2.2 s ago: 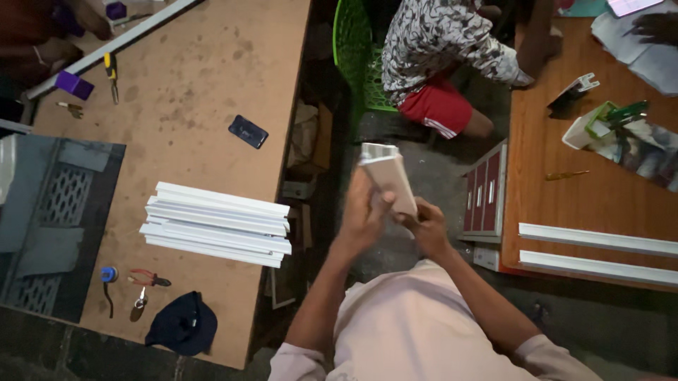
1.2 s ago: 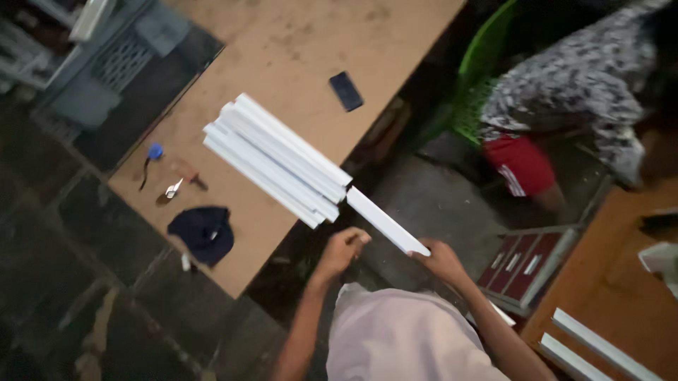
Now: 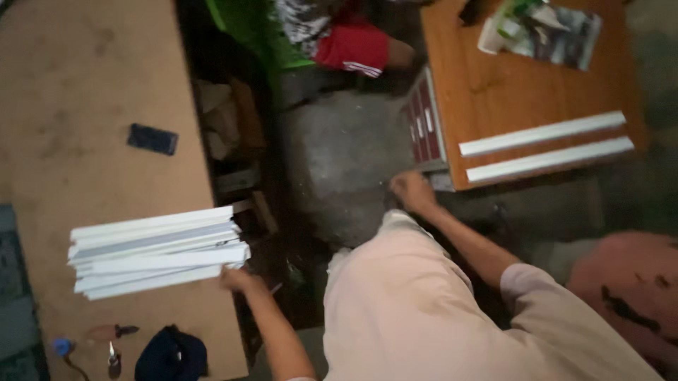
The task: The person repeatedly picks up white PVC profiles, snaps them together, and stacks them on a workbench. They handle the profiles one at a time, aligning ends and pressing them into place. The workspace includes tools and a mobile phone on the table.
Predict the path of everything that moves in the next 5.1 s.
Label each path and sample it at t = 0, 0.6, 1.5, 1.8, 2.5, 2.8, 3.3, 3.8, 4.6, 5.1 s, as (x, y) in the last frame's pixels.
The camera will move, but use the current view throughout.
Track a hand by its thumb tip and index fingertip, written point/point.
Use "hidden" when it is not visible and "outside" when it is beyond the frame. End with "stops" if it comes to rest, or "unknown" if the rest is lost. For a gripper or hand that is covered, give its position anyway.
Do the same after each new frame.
white PVC profile: (542, 134) (520, 140) (232, 289) (205, 312) (253, 339) (272, 307) (319, 318) (313, 291) (296, 284) (253, 241)
left hand: (214, 252)/(219, 249) (272, 208)/(276, 207) (250, 272)/(253, 257) (276, 254)/(243, 259) (332, 289)/(302, 252) (335, 284)/(308, 253) (330, 286)/(320, 255) (295, 273)/(269, 243) (217, 265)/(221, 256) (147, 280)/(153, 275)
right hand: (391, 183)/(393, 180) (461, 148)/(453, 139) (287, 230)/(288, 226) (300, 284)/(304, 258) (324, 303)/(327, 278) (329, 298)/(328, 279) (328, 309)/(347, 298) (319, 297)/(324, 281) (323, 288)/(303, 253) (346, 192)/(336, 169)

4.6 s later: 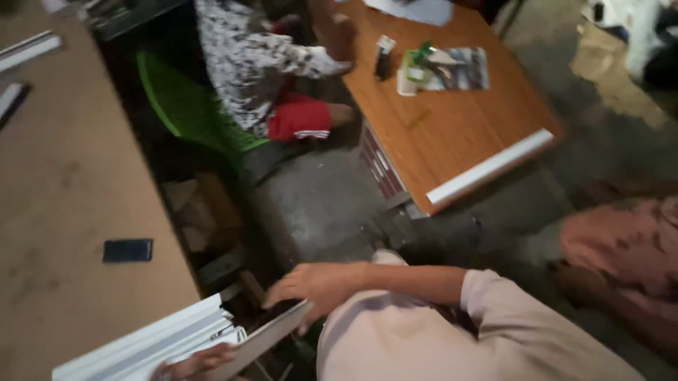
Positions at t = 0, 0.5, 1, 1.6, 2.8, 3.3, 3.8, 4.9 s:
white PVC profile: (260, 341) (220, 308) (231, 312) (238, 333) (78, 295) stops
white PVC profile: (490, 166) (490, 166) (490, 166) (490, 166) (466, 153) (404, 185) (273, 247) (305, 231)
left hand: (210, 345)/(212, 334) outside/(154, 377) (152, 361)/(168, 358) (174, 349)/(174, 337) (241, 264)/(251, 268) (293, 239)/(295, 238) (277, 275)/(261, 264) (275, 287)/(262, 295)
right hand: (300, 334)/(273, 307) (294, 236)/(280, 218) (287, 238)/(296, 235) (341, 276)/(318, 254) (398, 183)/(389, 160) (351, 208)/(344, 195) (274, 258)/(260, 242) (293, 222)/(272, 218)

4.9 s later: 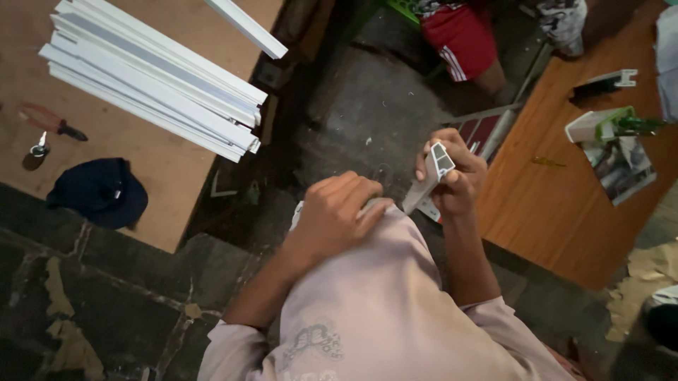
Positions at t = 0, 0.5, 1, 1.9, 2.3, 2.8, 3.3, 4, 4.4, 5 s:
white PVC profile: (427, 182) (443, 193) (409, 169) (370, 176) (364, 182) (371, 186) (348, 186) (123, 199) (218, 176) (218, 171)
left hand: (392, 204)/(375, 199) (433, 205)/(424, 191) (408, 182)/(393, 169) (374, 181)/(356, 169) (368, 183)/(355, 174) (368, 188)/(358, 190) (352, 183)/(333, 180) (154, 163)/(121, 138) (149, 152)/(155, 132) (218, 163)/(207, 135)
right hand: (457, 176)/(431, 148) (557, 181)/(524, 154) (530, 157)/(523, 157) (469, 148)/(477, 133) (467, 150)/(472, 149) (470, 149)/(472, 164) (451, 150)/(450, 165) (317, 203)/(322, 169) (358, 203)/(368, 174) (358, 216)/(358, 206)

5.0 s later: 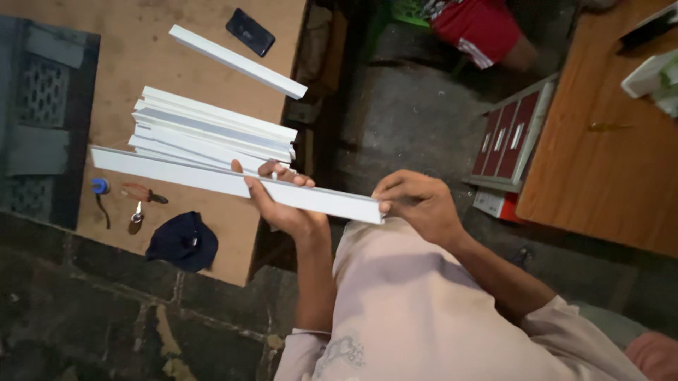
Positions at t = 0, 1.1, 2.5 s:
white PVC profile: (238, 185) (192, 170) (607, 95)
left hand: (243, 183)/(233, 162) (222, 169)/(208, 151) (275, 136)/(286, 58)
right hand: (377, 208)/(376, 199) (374, 194)/(376, 191) (432, 159)/(435, 159)

